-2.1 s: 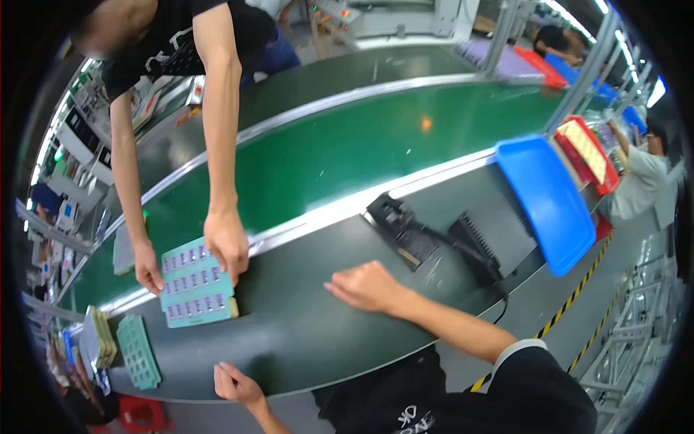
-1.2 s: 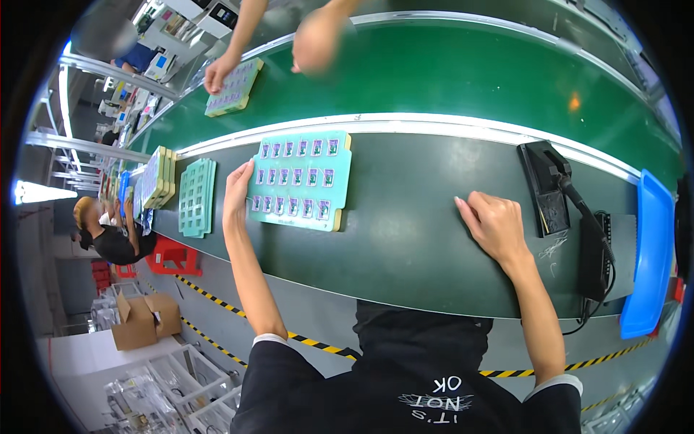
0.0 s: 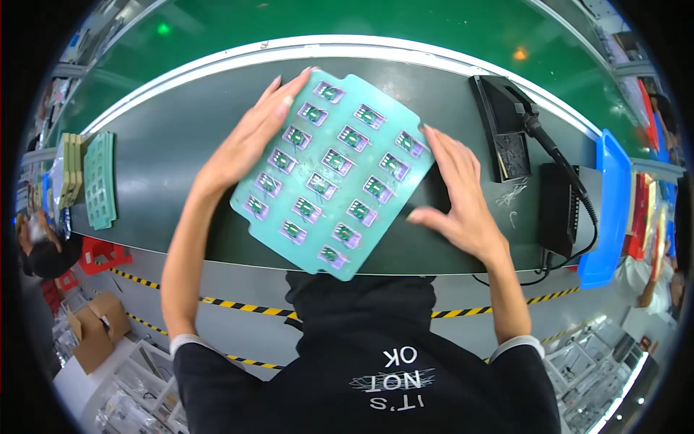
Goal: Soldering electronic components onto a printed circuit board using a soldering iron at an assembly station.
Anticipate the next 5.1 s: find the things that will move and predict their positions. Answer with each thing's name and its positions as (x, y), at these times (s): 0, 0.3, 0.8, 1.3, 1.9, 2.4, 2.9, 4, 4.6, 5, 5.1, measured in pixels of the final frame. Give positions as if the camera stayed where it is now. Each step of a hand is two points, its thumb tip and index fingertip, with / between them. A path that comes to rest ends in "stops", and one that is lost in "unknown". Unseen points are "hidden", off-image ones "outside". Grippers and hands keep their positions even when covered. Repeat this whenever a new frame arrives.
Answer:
teal fixture tray with small circuit boards: (330, 174) (336, 171) (351, 185) (352, 191) (348, 187) (350, 165) (352, 159) (379, 159) (386, 168) (375, 172) (373, 174)
left hand: (288, 104)/(306, 75) (356, 72)/(387, 74) (374, 86)/(398, 80) (376, 79)/(399, 75) (385, 79)/(416, 75) (339, 74)/(365, 54) (382, 61)/(401, 47) (386, 65)/(409, 51) (383, 67)/(409, 56) (380, 67)/(408, 59) (378, 68)/(405, 59)
right hand: (405, 218)/(429, 131) (392, 235)/(439, 187) (403, 239)/(455, 197) (407, 239)/(459, 194) (408, 236)/(459, 196) (410, 230)/(459, 185) (415, 223)/(460, 179) (421, 226)/(466, 181) (419, 252)/(469, 187) (569, 226)/(549, 205) (579, 219)/(560, 200)

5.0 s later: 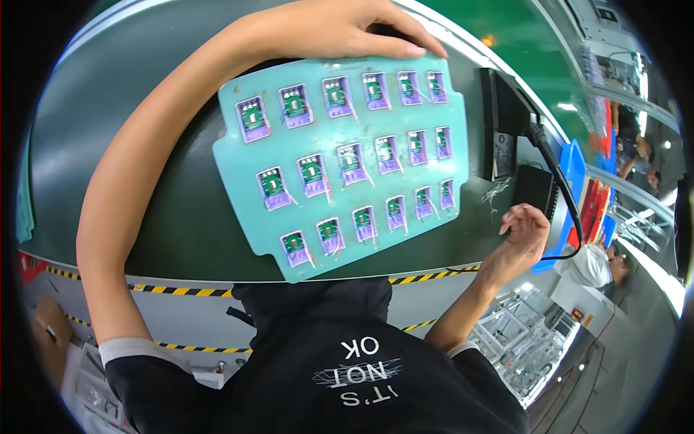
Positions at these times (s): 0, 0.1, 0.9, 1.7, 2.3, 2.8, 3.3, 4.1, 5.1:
teal fixture tray with small circuit boards: (370, 157) (368, 159) (357, 162) (354, 159) (348, 161) (344, 160) (343, 158) (334, 157) (364, 158)
black soldering iron: (538, 137) (538, 137) (540, 143) (544, 152) (528, 149) (531, 147) (531, 146) (540, 159) (586, 206)
left hand: (426, 54)/(442, 51) (422, 54)/(439, 50) (406, 57)/(423, 59) (398, 53)/(419, 55) (391, 55)/(412, 55) (391, 56)/(414, 54) (393, 56)/(415, 54) (379, 51)/(404, 48) (426, 48)/(437, 53)
right hand: (546, 231)/(523, 207) (552, 225)/(534, 204) (556, 158)/(551, 151) (542, 153)/(545, 148) (524, 145)/(525, 139) (526, 144)/(526, 141) (529, 143)/(528, 139) (549, 166)/(539, 160) (611, 233)/(598, 229)

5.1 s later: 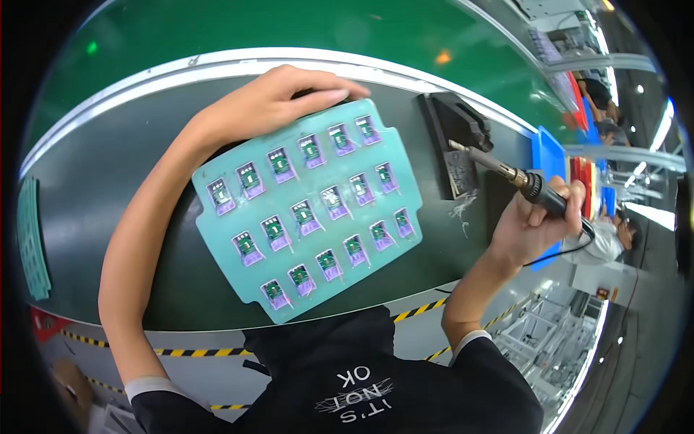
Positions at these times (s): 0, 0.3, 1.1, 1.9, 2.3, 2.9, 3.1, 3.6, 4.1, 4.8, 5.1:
teal fixture tray with small circuit boards: (320, 209) (314, 215) (316, 219) (316, 217) (322, 219) (326, 220) (327, 220) (309, 223) (297, 223) (296, 228) (295, 229)
black soldering iron: (531, 186) (476, 190) (441, 178) (383, 172) (381, 172) (396, 175) (440, 171) (515, 166) (466, 166) (410, 156) (404, 157)
left hand: (342, 100)/(359, 98) (326, 104)/(346, 102) (327, 105)/(347, 101) (328, 98)/(348, 94) (333, 100)/(354, 97) unknown
right hand: (578, 198)/(562, 201) (544, 198)/(524, 199) (518, 178)/(498, 182) (451, 216)/(455, 173) (448, 225)/(452, 175) (466, 197)/(465, 186) (509, 186)/(503, 179) (577, 183)/(552, 184) (540, 173)/(519, 176) (479, 165)/(472, 177) (474, 165)/(465, 176)

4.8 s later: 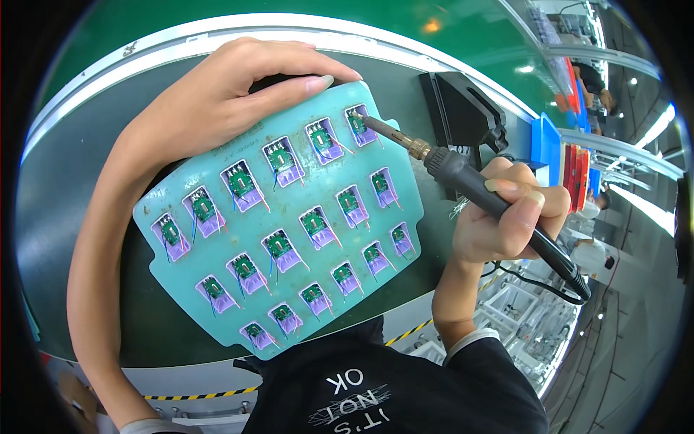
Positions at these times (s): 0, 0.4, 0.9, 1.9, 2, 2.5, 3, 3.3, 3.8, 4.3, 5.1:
teal fixture tray with small circuit boards: (299, 239) (297, 240) (309, 226) (324, 216) (327, 216) (342, 206) (332, 210) (318, 215) (307, 220) stops
black soldering iron: (446, 166) (439, 167) (442, 156) (547, 172) (542, 169) (541, 159) (532, 163) (521, 168) (521, 171) (518, 178) (428, 250)
left hand: (319, 90)/(341, 85) (315, 92)/(337, 86) (328, 88)/(349, 83) (343, 81)/(360, 76) (343, 82)/(358, 75) (355, 76)/(368, 67) (345, 77)/(362, 70) (334, 81)/(355, 75) stops
right hand: (530, 197)/(511, 199) (524, 195)/(505, 198) (519, 181)/(505, 185) (594, 206)/(575, 201) (592, 202)/(573, 199) (591, 189)/(571, 191) (595, 196)/(567, 192) (586, 197)/(562, 198) (587, 208)/(567, 198) (588, 209)/(562, 205) (508, 288)/(501, 275)

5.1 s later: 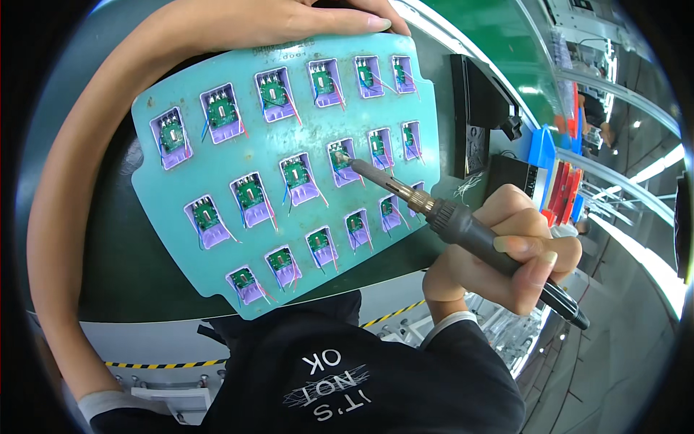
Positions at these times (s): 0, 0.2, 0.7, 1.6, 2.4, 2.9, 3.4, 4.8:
teal fixture tray with small circuit boards: (318, 170) (320, 170) (323, 170) (322, 171) (318, 171) (315, 171) (315, 170) (283, 163)
black soldering iron: (450, 219) (446, 211) (441, 209) (458, 210) (478, 199) (465, 189) (466, 188) hidden
right hand: (536, 267)/(522, 257) (530, 259)/(521, 248) (525, 255)/(519, 241) (543, 256)/(527, 246) (556, 231)/(543, 235) (549, 215)/(526, 218) (550, 212)/(531, 221) unknown

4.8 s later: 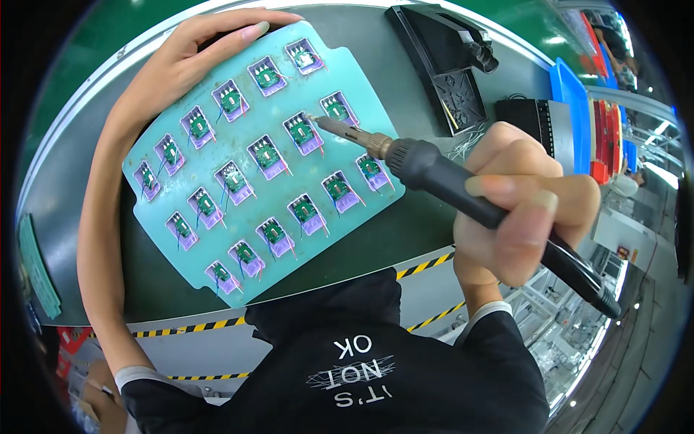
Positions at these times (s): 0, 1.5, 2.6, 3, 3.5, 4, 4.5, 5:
teal fixture tray with small circuit boards: (250, 169) (258, 166) (244, 171) (241, 169) (244, 162) (253, 157) (267, 149) hidden
black soldering iron: hidden (378, 154) (538, 132) (524, 124) (522, 116) (524, 114) (525, 107) (537, 103)
left hand: (252, 37)/(286, 30) (267, 25)/(294, 18) (252, 33)/(285, 26) (244, 33)/(275, 27) (269, 23)/(290, 17) (271, 19)/(295, 13) (273, 19)/(302, 11) unknown

